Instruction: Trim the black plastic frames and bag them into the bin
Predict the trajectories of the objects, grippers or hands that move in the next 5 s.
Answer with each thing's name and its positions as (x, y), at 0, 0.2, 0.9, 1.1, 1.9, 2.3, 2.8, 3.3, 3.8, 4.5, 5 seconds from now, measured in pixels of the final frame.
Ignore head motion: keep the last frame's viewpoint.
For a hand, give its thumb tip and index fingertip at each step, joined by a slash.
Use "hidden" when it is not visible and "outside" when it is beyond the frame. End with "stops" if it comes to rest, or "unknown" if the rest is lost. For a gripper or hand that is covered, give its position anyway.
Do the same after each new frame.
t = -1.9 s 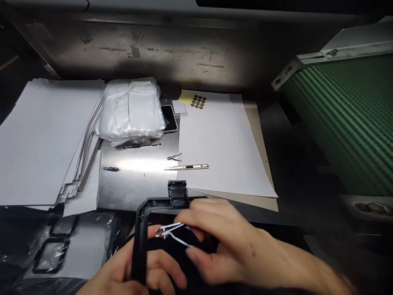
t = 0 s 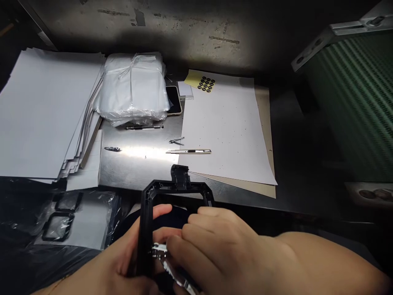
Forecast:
black plastic frame with tab: (176, 234) (177, 233) (185, 232) (187, 231) (186, 223) (183, 221) (183, 220) (182, 219) (185, 216) (185, 218) (189, 217)
silver nail clippers: (166, 259) (167, 259) (187, 244) (184, 245) (187, 240) (178, 235) (175, 231) (180, 230) (180, 227) (187, 227) (189, 227)
left hand: (165, 285)/(167, 208) (168, 283)/(169, 211) (176, 278)/(177, 205) (177, 272)/(177, 206) (174, 264)/(175, 198) (165, 266)/(173, 202) (174, 258)/(170, 195) (165, 256)/(171, 195) (175, 252)/(177, 193) (170, 256)/(169, 195) (182, 256)/(175, 195)
right hand: (168, 267)/(171, 255) (172, 263)/(181, 262) (183, 262)/(190, 255) (179, 262)/(192, 260) (174, 272)/(195, 257) (168, 272)/(191, 254) (170, 273)/(189, 252) (171, 269)/(176, 238) (171, 265)/(186, 246) (180, 266)/(189, 238) (174, 255)/(195, 246)

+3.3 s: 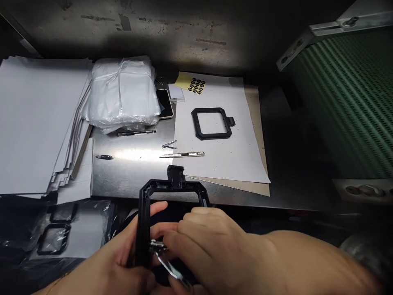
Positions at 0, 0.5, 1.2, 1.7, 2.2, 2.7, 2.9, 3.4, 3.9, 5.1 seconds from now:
black plastic frame with tab: (174, 231) (175, 229) (176, 229) (179, 230) (181, 231) (182, 230) (182, 230) (181, 230) (182, 230) (112, 194)
silver nail clippers: (162, 253) (163, 249) (167, 252) (167, 251) (167, 252) (167, 252) (168, 261) (168, 250) (170, 252) (223, 168)
left hand: (156, 274)/(162, 205) (164, 271)/(167, 204) (160, 274)/(161, 205) (170, 275)/(165, 205) (170, 280)/(172, 207) (173, 282)/(171, 206) (176, 277)/(174, 205) (171, 275)/(170, 207) (170, 273)/(171, 205) (100, 194)/(93, 181)
right hand: (160, 290)/(166, 255) (159, 286)/(176, 262) (169, 286)/(178, 253) (161, 276)/(185, 262) (167, 287)/(192, 270) (171, 293)/(191, 272) (179, 283)/(174, 260) (172, 273)/(174, 253) (177, 257)/(183, 267) (118, 173)/(117, 166)

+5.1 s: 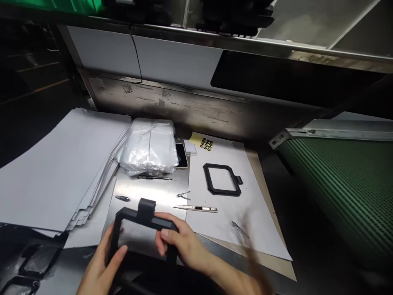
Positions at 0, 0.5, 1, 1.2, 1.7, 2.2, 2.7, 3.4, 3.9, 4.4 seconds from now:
black plastic frame with tab: (142, 248) (107, 249) (72, 249) (89, 237) (116, 243) outside outside outside outside outside
clear plastic bag: hidden (140, 156) (125, 164) (110, 202) (97, 245) (104, 243) (84, 275) outside outside outside
right hand: (160, 228)/(150, 217) (139, 152)/(140, 149) (120, 155)/(122, 157) (101, 191)/(106, 196) (91, 247)/(103, 247) (127, 193)/(128, 203) (84, 244)/(96, 242) (78, 270)/(75, 268) outside outside

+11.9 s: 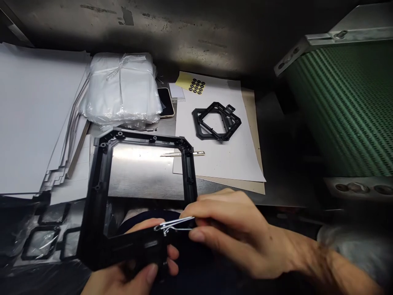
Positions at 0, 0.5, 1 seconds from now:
silver nail clippers: (175, 225) (174, 235) (178, 222)
right hand: (194, 233)/(182, 230) (189, 251)/(184, 251) (198, 239)/(184, 233)

